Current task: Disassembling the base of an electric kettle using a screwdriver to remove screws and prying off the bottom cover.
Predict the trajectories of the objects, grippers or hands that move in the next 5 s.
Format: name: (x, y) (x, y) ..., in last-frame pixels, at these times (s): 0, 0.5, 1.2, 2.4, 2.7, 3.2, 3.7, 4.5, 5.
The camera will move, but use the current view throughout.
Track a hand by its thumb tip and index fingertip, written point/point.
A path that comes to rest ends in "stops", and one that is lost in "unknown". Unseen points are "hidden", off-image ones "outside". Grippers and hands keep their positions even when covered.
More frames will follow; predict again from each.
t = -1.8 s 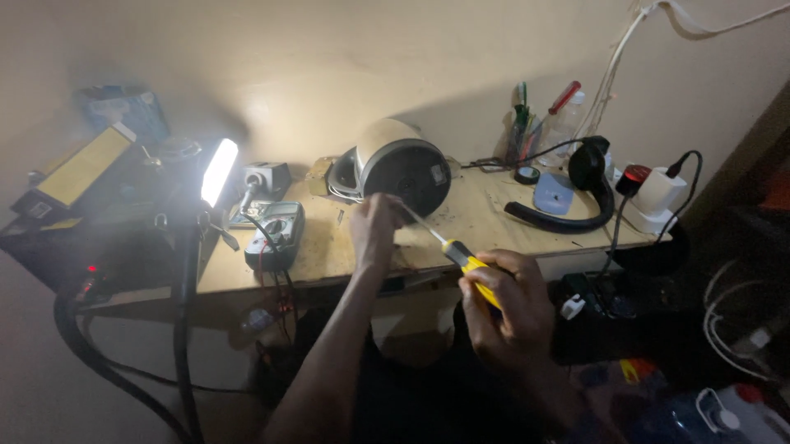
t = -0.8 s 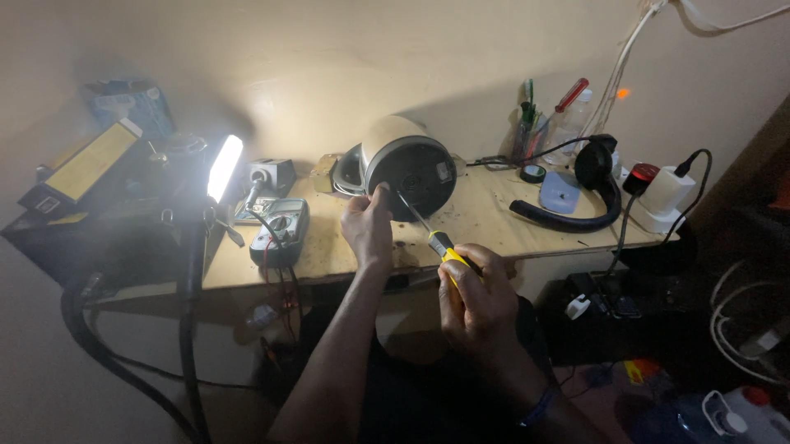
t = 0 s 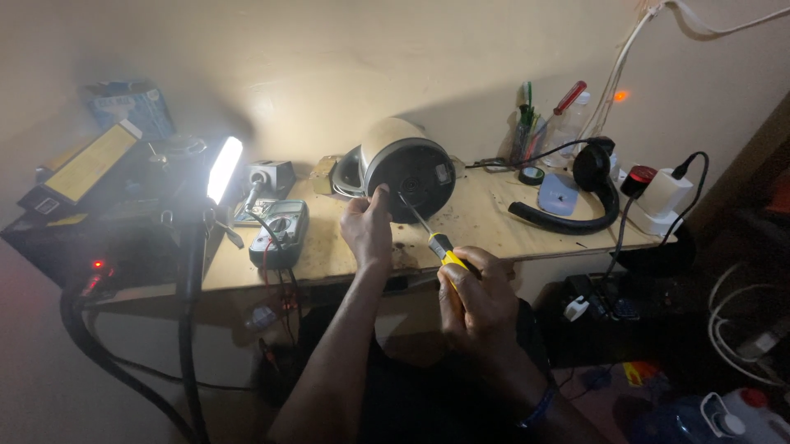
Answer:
yellow and black screwdriver: (443, 248) (428, 253) (441, 249) (415, 250) (418, 252) (415, 262) (414, 255) (423, 254) (421, 249)
left hand: (386, 189)/(383, 206) (381, 189)/(382, 214) (381, 187)/(382, 212) (382, 189)/(382, 212) (384, 189)/(388, 214) (407, 199)/(419, 213) (400, 193)/(416, 211) (412, 198)/(420, 210) (407, 194)/(430, 213)
right hand: (442, 270)/(441, 269) (439, 291)/(433, 286) (447, 274)/(444, 266) (412, 274)/(419, 264) (425, 291)/(414, 279) (396, 300)/(418, 264) (426, 282)/(407, 270) (429, 298)/(415, 275) (421, 327)/(409, 294)

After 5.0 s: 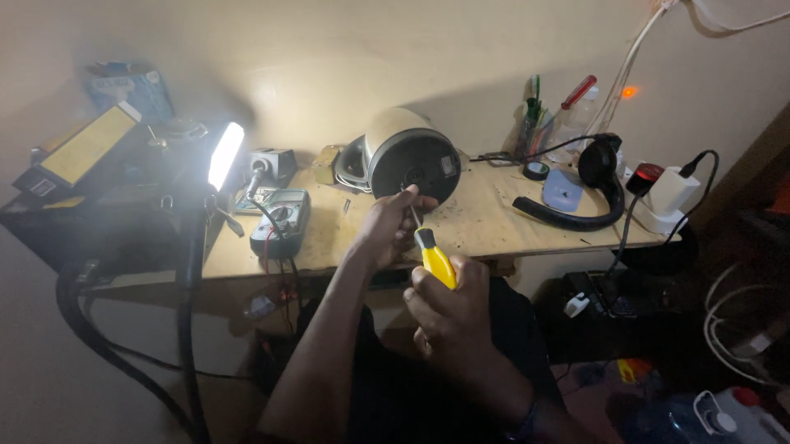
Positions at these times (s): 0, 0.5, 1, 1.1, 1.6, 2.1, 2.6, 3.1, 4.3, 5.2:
left hand: (413, 187)/(436, 206) (423, 188)/(429, 214) (418, 188)/(423, 209) (420, 187)/(426, 212) (417, 187)/(420, 209) (413, 186)/(418, 205) (421, 192)/(427, 210) (417, 187)/(420, 210) (411, 186)/(418, 202) (404, 199)/(418, 197)
right hand: (425, 321)/(414, 288) (437, 329)/(428, 304) (433, 284)/(424, 273) (432, 329)/(419, 299) (432, 282)/(428, 266) (415, 282)/(417, 253) (420, 277)/(407, 258) (427, 273)/(409, 259) (409, 281)/(415, 253) (434, 299)/(414, 290)

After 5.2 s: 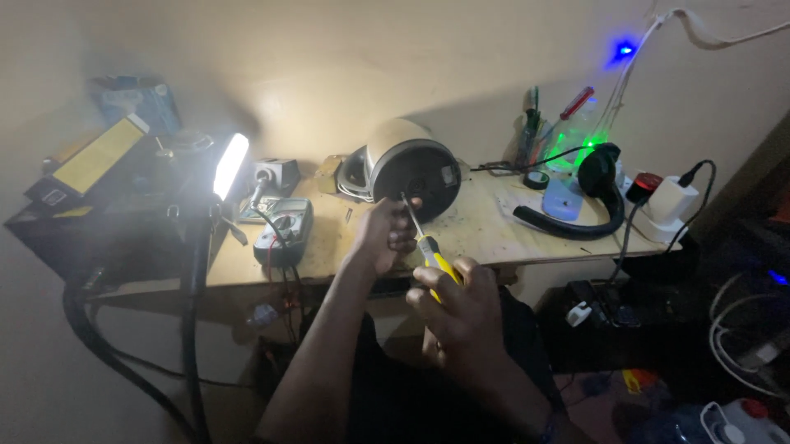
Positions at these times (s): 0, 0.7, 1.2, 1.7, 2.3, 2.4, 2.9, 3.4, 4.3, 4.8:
yellow and black screwdriver: (428, 248) (427, 250) (433, 249) (436, 239) (443, 245) (444, 247) (466, 249) (506, 209) (465, 212) (465, 212)
left hand: (405, 205)/(418, 202) (402, 198)/(425, 203) (403, 204)/(423, 199) (402, 205)/(424, 198) (404, 208)/(424, 200) (403, 209)/(422, 199) (404, 198)/(419, 203) (420, 204)/(424, 204) (395, 163)/(435, 191) (422, 155)/(444, 184)
right hand: (433, 303)/(414, 295) (449, 295)/(416, 280) (450, 281)/(428, 275) (443, 276)/(428, 270) (469, 280)/(444, 274) (467, 278)/(445, 273) (500, 282)/(473, 272) (515, 236)/(508, 213) (428, 242)/(421, 228) (440, 209)/(436, 201)

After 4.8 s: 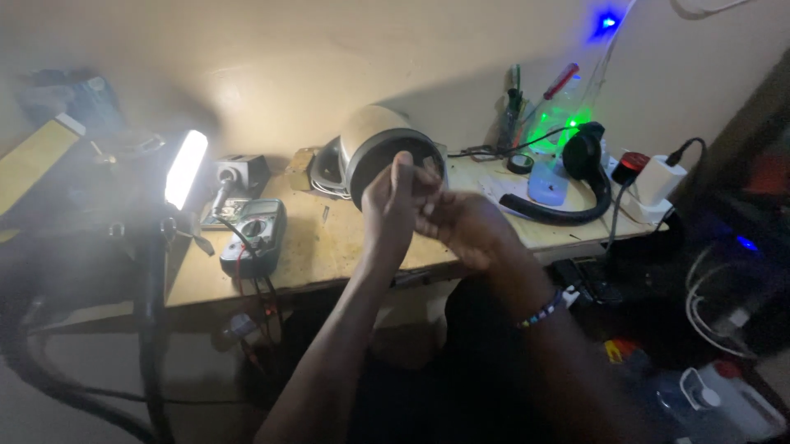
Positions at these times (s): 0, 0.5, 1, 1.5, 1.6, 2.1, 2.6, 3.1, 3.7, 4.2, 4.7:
round black kettle base cover: (395, 168) (395, 168) (395, 168) (395, 168) (395, 168) (399, 177) (408, 166) (409, 170) (437, 172) (443, 200) (445, 212)
left hand: (403, 153)/(429, 183) (309, 157)/(346, 176) (316, 171)/(343, 184) (339, 186)/(333, 179) (336, 186)/(328, 180) (346, 183)/(331, 170) (344, 180)/(324, 163) (368, 170)/(341, 151) (352, 154)/(329, 143) (349, 156)/(326, 145) (343, 154)/(325, 144)
right hand: (426, 208)/(420, 199) (551, 174)/(544, 169) (555, 171)/(546, 173) (493, 152)/(483, 141) (461, 165)/(458, 141) (389, 197)/(416, 110) (374, 200)/(429, 121) (376, 202)/(435, 123) (402, 204)/(462, 130) (421, 237)/(473, 161) (434, 245)/(479, 187)

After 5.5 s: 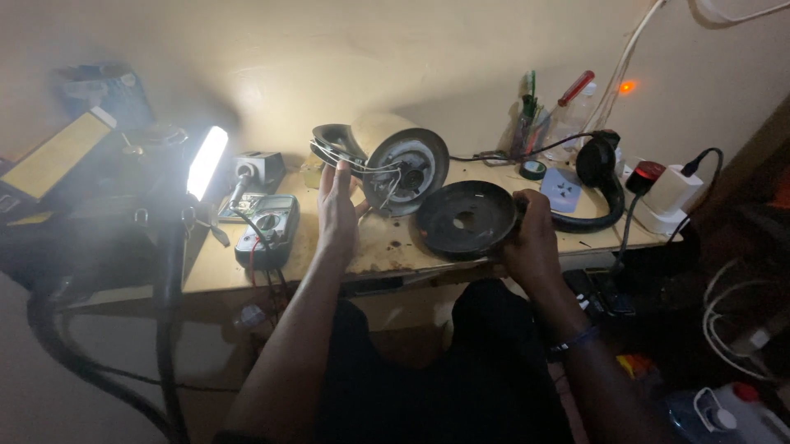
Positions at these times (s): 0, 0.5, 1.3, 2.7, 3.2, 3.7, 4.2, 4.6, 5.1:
round black kettle base cover: (467, 221) (470, 221) (458, 231) (550, 151) (535, 156) (466, 222) stops
right hand: (497, 223)/(520, 192) (506, 231)/(513, 197) (488, 258)/(492, 239) (563, 175)/(578, 174) (538, 181)/(563, 180) (498, 247)/(515, 224) (574, 178)/(562, 172) (553, 191)/(547, 191) (537, 179)/(540, 175)

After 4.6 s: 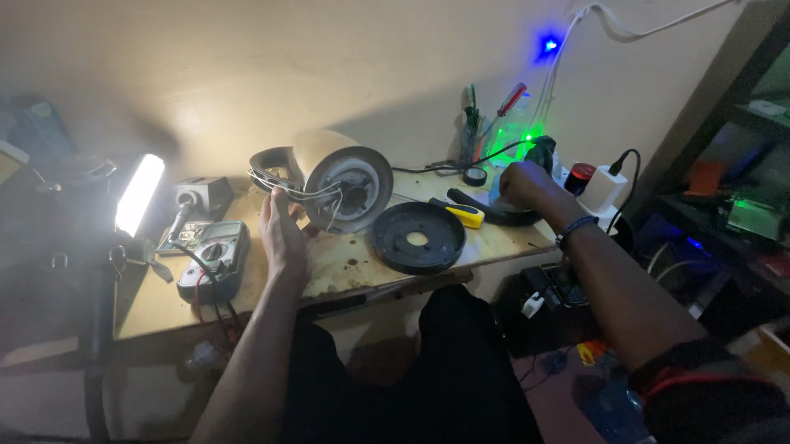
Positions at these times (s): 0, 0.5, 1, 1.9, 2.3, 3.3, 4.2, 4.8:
round black kettle base cover: (418, 237) (418, 237) (418, 237) (446, 177) (486, 177) (495, 188) (507, 189) (511, 202)
right hand: (501, 196)/(495, 196) (484, 186)/(487, 183) (442, 199)/(428, 202) (461, 208)/(456, 196) (491, 189)/(493, 181) (513, 192)/(513, 192) (494, 213)/(519, 207) (517, 232)/(525, 208)

